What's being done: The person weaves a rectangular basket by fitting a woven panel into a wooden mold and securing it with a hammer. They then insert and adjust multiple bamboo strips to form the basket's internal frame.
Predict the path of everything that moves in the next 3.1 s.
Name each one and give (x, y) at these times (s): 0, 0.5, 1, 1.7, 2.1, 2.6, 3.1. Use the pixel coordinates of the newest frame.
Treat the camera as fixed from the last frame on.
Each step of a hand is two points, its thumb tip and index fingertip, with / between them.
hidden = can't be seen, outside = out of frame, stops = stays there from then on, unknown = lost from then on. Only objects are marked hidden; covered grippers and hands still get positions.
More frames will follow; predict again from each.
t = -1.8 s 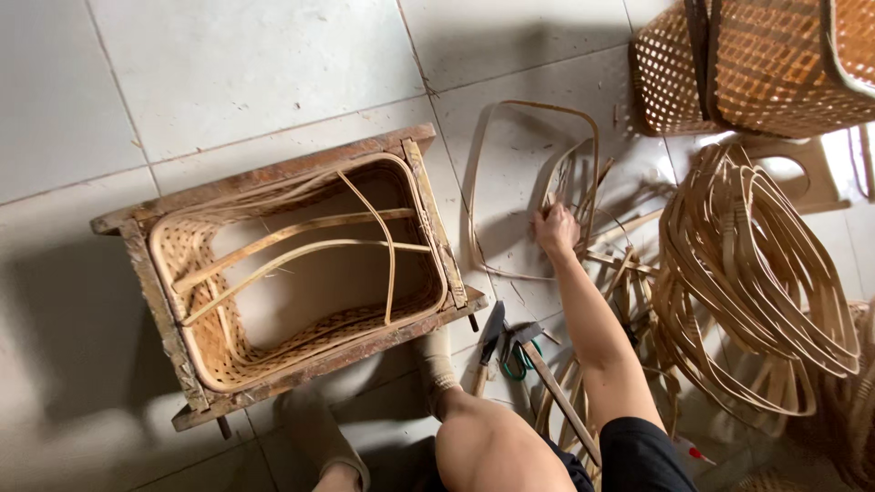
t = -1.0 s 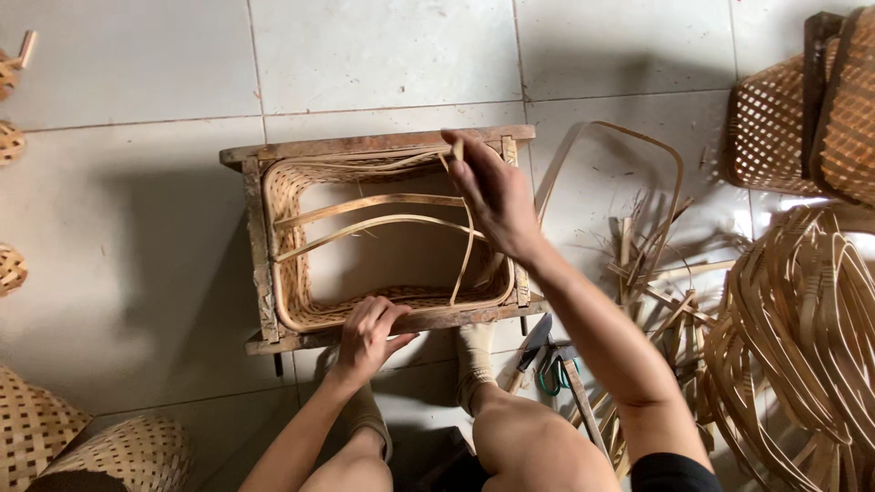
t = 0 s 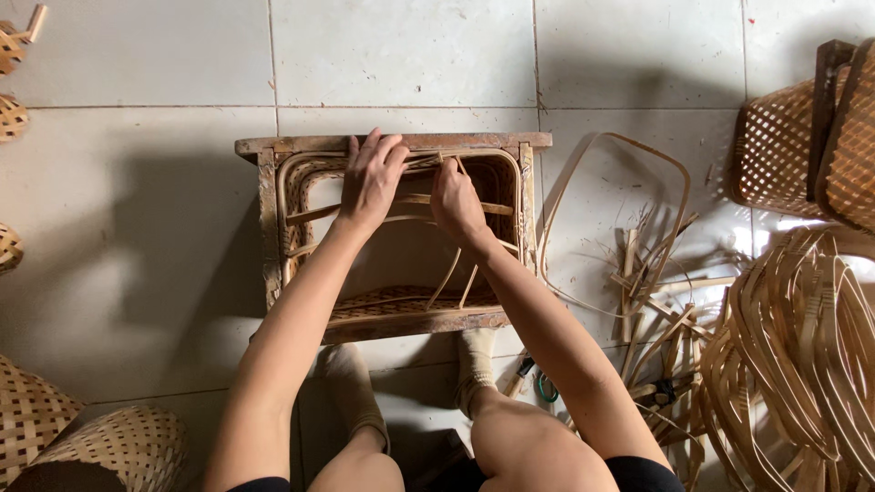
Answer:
short bamboo strip: (629, 253) (629, 253) (629, 253) (633, 259) (542, 239) (419, 252) (424, 255)
left hand: (403, 167)/(400, 154) (404, 156)/(399, 155) (373, 174)/(372, 160) (381, 178)/(378, 168) (381, 177)/(376, 170) (377, 177)/(374, 166) (374, 172)/(372, 168)
right hand: (439, 171)/(445, 181) (432, 178)/(434, 185) (502, 213)/(492, 187) (630, 280)/(623, 266) (564, 139)/(558, 126) (410, 160)/(405, 175) (405, 187)/(406, 195)

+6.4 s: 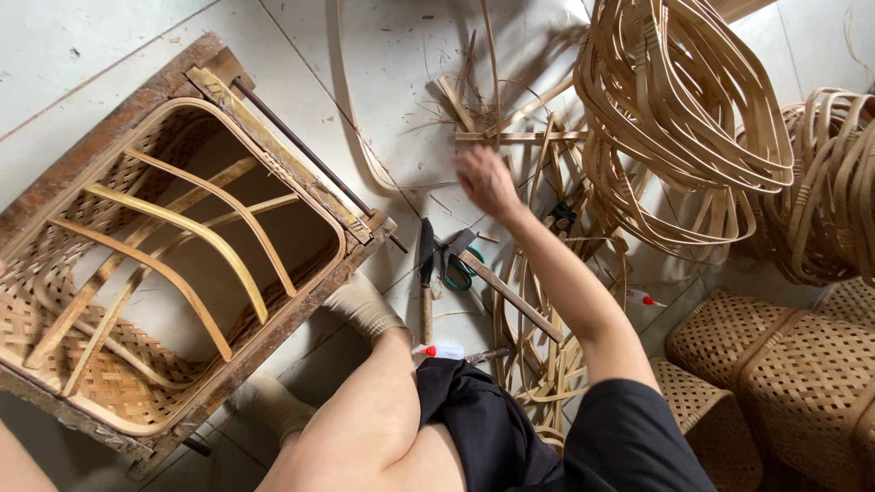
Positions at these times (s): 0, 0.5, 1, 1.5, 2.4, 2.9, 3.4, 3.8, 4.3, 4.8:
hammer with wooden handle: (499, 284) (499, 284) (499, 284) (499, 284) (499, 284) (499, 284) (499, 284) (499, 284) (479, 269) (303, 184)
short bamboo strip: (457, 105) (457, 105) (457, 105) (451, 120) (134, 301) (175, 278) (169, 280) (67, 312) stops
right hand: (461, 170)/(460, 166) (461, 367)/(456, 357) (472, 181)/(473, 171) (456, 92)/(449, 87) (50, 218)/(75, 223) (111, 220)/(124, 216) (109, 234)/(111, 222) (361, 198)/(354, 186) (460, 278)/(469, 260) (304, 231)/(291, 211)

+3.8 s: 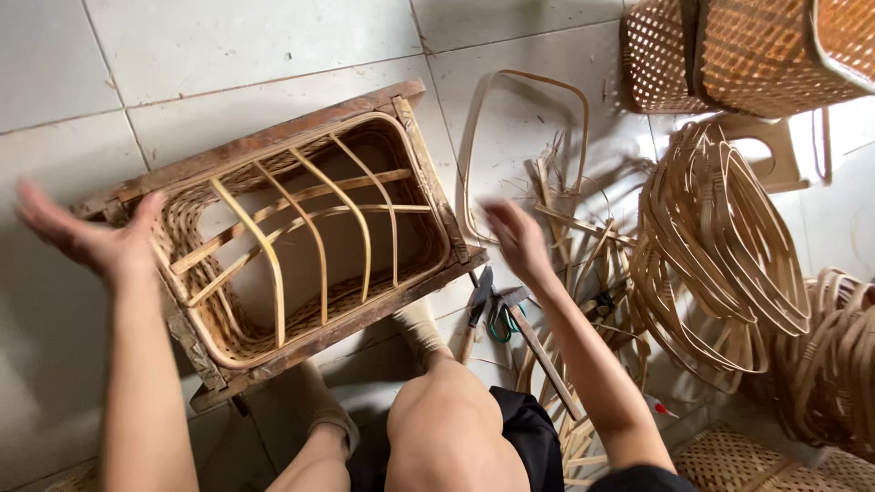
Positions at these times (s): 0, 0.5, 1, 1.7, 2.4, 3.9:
hammer with wooden handle: (533, 346) (531, 322) (442, 205) (251, 165) (333, 141) (483, 253)
left hand: (156, 211)/(50, 195) (176, 234)/(143, 213) (201, 225)/(175, 233) (188, 212)/(129, 197) (185, 181)/(210, 163) (233, 326)/(212, 304)
right hand: (486, 229)/(482, 218) (519, 323)/(529, 309) (440, 240)/(433, 222) (273, 183)/(245, 149) (352, 163)/(326, 128) (488, 275)/(482, 244)

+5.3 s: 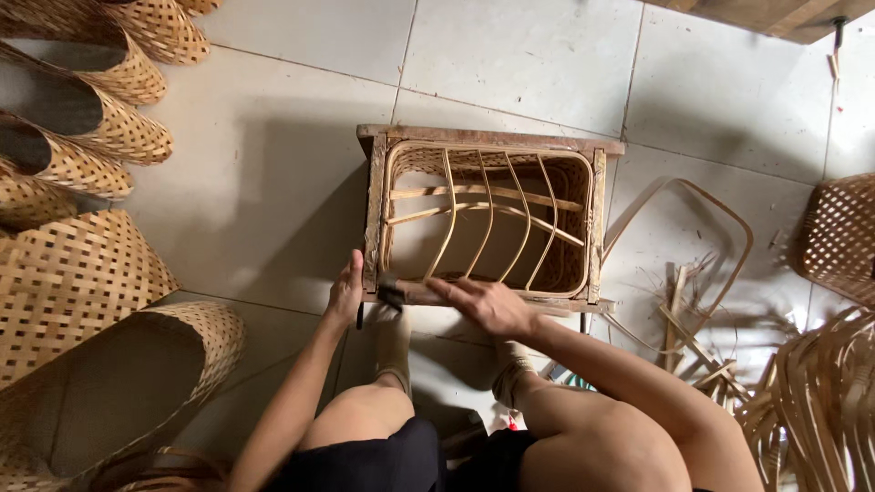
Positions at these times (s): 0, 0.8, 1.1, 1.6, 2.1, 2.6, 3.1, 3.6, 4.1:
wooden mold with woven basket: (485, 219) (485, 219) (501, 227) (501, 228) (505, 212) (500, 213) (505, 207) stops
hammer with wooden handle: (431, 294) (687, 279) (670, 294) (670, 294) (670, 294) (670, 294) (670, 294) (709, 276) (675, 267)
short bamboo strip: (528, 219) (528, 219) (528, 219) (546, 235) (527, 230) (511, 226) (517, 223) stops
short bamboo strip: (491, 215) (491, 215) (491, 215) (505, 236) (495, 229) (486, 223) (489, 215) stops
short bamboo strip: (453, 213) (453, 213) (453, 213) (468, 233) (466, 222) (465, 211) (463, 198) stops
left hand: (361, 257)/(371, 253) (351, 244)/(352, 229) (357, 244)/(359, 221) (358, 240)/(359, 238) (317, 225)/(315, 227) (357, 239)/(353, 224) (381, 220)/(354, 205) (404, 211)/(363, 192) (406, 222)/(361, 194)
right hand: (465, 304)/(435, 274) (673, 286)/(690, 284) (645, 273)/(656, 258) (611, 250)/(604, 243) (662, 248)/(657, 240) (600, 255)/(610, 234) (651, 299)/(684, 289) (697, 279)/(696, 296) (695, 279)/(680, 288)

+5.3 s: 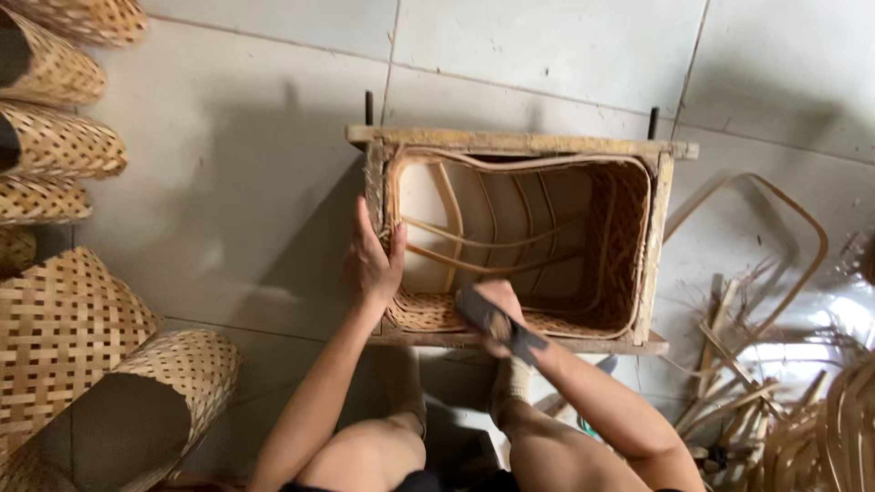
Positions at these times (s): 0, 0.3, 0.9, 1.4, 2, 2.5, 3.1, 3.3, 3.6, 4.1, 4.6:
wooden mold with woven basket: (517, 242) (517, 242) (517, 242) (517, 242) (517, 242) (529, 257) (513, 240) (502, 251) (493, 229) (486, 239) (482, 226)
hammer with wooden handle: (492, 317) (474, 311) (469, 268) (475, 233) (779, 320) (715, 330) (702, 341) stops
short bamboo strip: (458, 223) (458, 223) (458, 223) (458, 223) (458, 223) (458, 223) (469, 231) (455, 225) (435, 217) (443, 227) (443, 227)
left hand: (401, 217)/(356, 187) (390, 217)/(364, 194) (392, 212)/(362, 193) (394, 215)/(364, 196) (344, 223)/(343, 211) (360, 236)/(362, 213) (335, 246)/(333, 219) (303, 239)/(299, 214) (314, 240)/(313, 215) (356, 180)/(366, 156) (465, 180)/(459, 132)
right hand: (453, 319)/(463, 314) (427, 311)/(440, 309) (448, 246)/(455, 265) (465, 226)/(455, 242) (740, 272)/(754, 270) (698, 303)/(716, 293) (653, 268)/(656, 259) (674, 257)/(673, 245) (630, 250)/(624, 231) (606, 262)/(613, 234) (607, 257)/(612, 228)

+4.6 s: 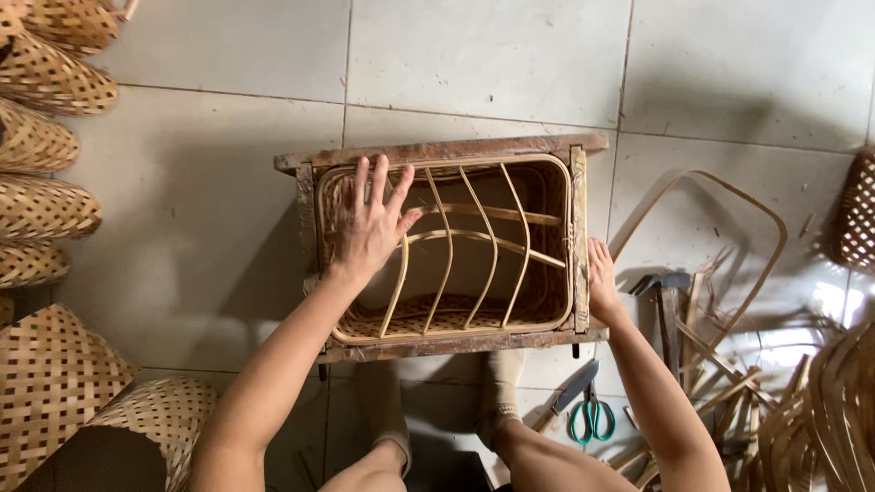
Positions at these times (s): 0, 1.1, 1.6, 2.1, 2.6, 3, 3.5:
wooden mold with woven basket: (443, 249) (443, 249) (456, 267) (403, 176) (367, 169) (367, 169) (355, 165)
short bamboo strip: (494, 243) (494, 243) (504, 255) (448, 193) (423, 185) (423, 185) (410, 179)
short bamboo strip: (450, 246) (450, 246) (458, 258) (409, 169) (379, 157) (379, 157) (368, 155)
short bamboo strip: (405, 253) (405, 253) (411, 265) (364, 144) (326, 135) (326, 135) (317, 133)
left hand: (419, 214)/(408, 170) (462, 354)/(501, 340) (471, 362)/(491, 340) (343, 265)/(371, 243) (377, 271)/(381, 253) (330, 250)/(334, 217) (326, 254)/(333, 225)
right hand: (575, 270)/(576, 242) (595, 300)/(582, 290) (601, 300)/(583, 287) (486, 305)/(489, 272) (460, 361)/(453, 355) (468, 366)/(462, 357) (470, 365)/(465, 359)

